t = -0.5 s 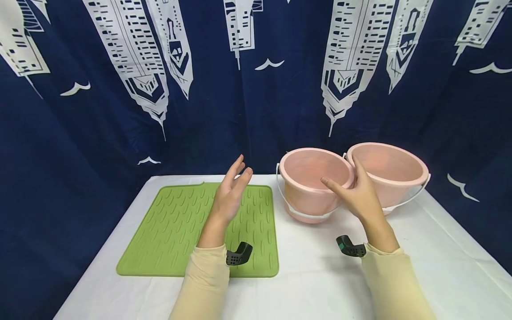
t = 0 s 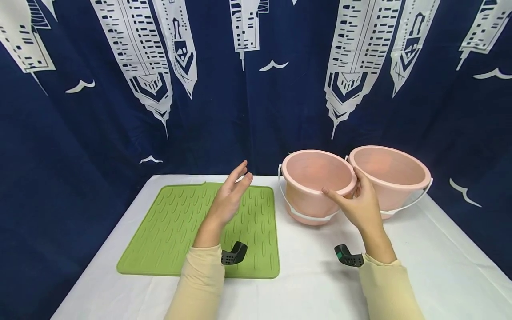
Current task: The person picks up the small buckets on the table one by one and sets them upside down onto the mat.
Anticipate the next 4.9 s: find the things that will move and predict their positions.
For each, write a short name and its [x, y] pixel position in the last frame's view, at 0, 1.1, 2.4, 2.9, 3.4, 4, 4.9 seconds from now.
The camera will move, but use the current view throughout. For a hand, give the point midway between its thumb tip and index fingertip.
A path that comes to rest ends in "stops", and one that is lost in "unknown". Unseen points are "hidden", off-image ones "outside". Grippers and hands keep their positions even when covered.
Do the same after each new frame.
small pink bucket with white handle: [317, 187] [317, 187] [317, 187] [317, 187] [319, 189] [315, 186] [289, 185]
left hand: [254, 168] [257, 170] [265, 174] [267, 174] [268, 175] [269, 176] [264, 179]
right hand: [343, 175] [343, 181] [344, 183] [343, 183] [342, 182] [339, 179] [322, 183]

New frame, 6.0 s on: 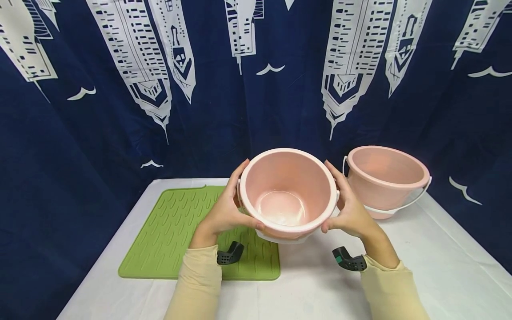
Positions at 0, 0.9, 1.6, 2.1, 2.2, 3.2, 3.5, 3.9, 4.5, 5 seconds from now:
small pink bucket with white handle: [287, 195] [290, 197] [304, 184] [304, 183] [304, 183] [294, 182] [289, 185] [294, 193] [301, 203] [300, 207]
left hand: [260, 190] [259, 187] [261, 187] [268, 197] [269, 198] [265, 192] [263, 191] [268, 195] [278, 202] [284, 207]
right hand: [331, 192] [328, 195] [350, 180] [354, 178] [353, 179] [351, 181] [361, 179] [357, 182] [340, 192] [332, 196]

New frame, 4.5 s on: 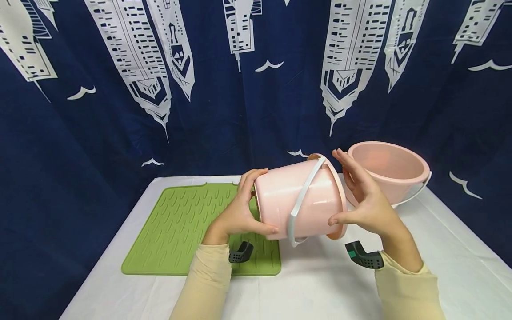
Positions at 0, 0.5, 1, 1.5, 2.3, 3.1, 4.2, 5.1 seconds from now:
small pink bucket with white handle: [300, 199] [299, 203] [297, 209] [294, 210] [294, 210] [296, 199] [289, 195] [289, 201]
left hand: [278, 199] [283, 203] [286, 207] [290, 211] [291, 209] [283, 193] [273, 181] [273, 181]
right hand: [339, 188] [331, 192] [316, 197] [303, 206] [299, 209] [312, 195] [316, 192] [317, 187]

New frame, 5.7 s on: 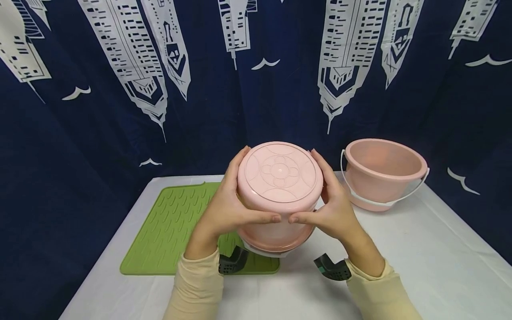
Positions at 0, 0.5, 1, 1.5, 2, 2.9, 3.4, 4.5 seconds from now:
small pink bucket with white handle: [278, 196] [260, 191] [200, 179] [179, 185] [172, 198] stops
left hand: [267, 181] [250, 177] [194, 160] [172, 167] [156, 179] [172, 159] [227, 160] [262, 185]
right hand: [305, 184] [311, 183] [321, 177] [324, 176] [328, 175] [335, 175] [351, 169] [355, 171]

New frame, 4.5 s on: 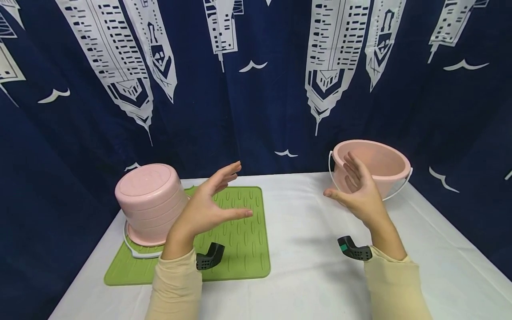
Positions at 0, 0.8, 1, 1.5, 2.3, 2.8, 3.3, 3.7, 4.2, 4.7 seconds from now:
small pink bucket with white handle: [371, 174] [371, 174] [371, 174] [371, 174] [364, 173] [354, 164] [324, 164] [311, 167] [298, 173] [284, 183]
left hand: [251, 188] [259, 196] stops
right hand: [342, 172] [395, 164] [401, 167] [401, 169] [395, 167] [384, 161] [355, 163] [344, 167] [333, 174] [321, 183]

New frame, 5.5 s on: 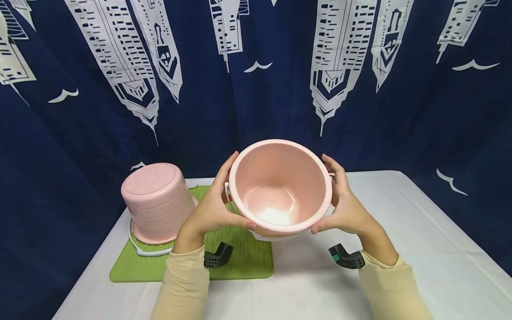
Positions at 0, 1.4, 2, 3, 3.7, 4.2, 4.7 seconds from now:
small pink bucket with white handle: [280, 188] [294, 183] [295, 183] [295, 181] [295, 180] [284, 182] [279, 187]
left hand: [252, 187] [258, 184] [268, 189] [264, 194] [259, 193] [252, 188] [253, 188]
right hand: [321, 192] [337, 182] [340, 183] [347, 180] [352, 178] [346, 182] [354, 179]

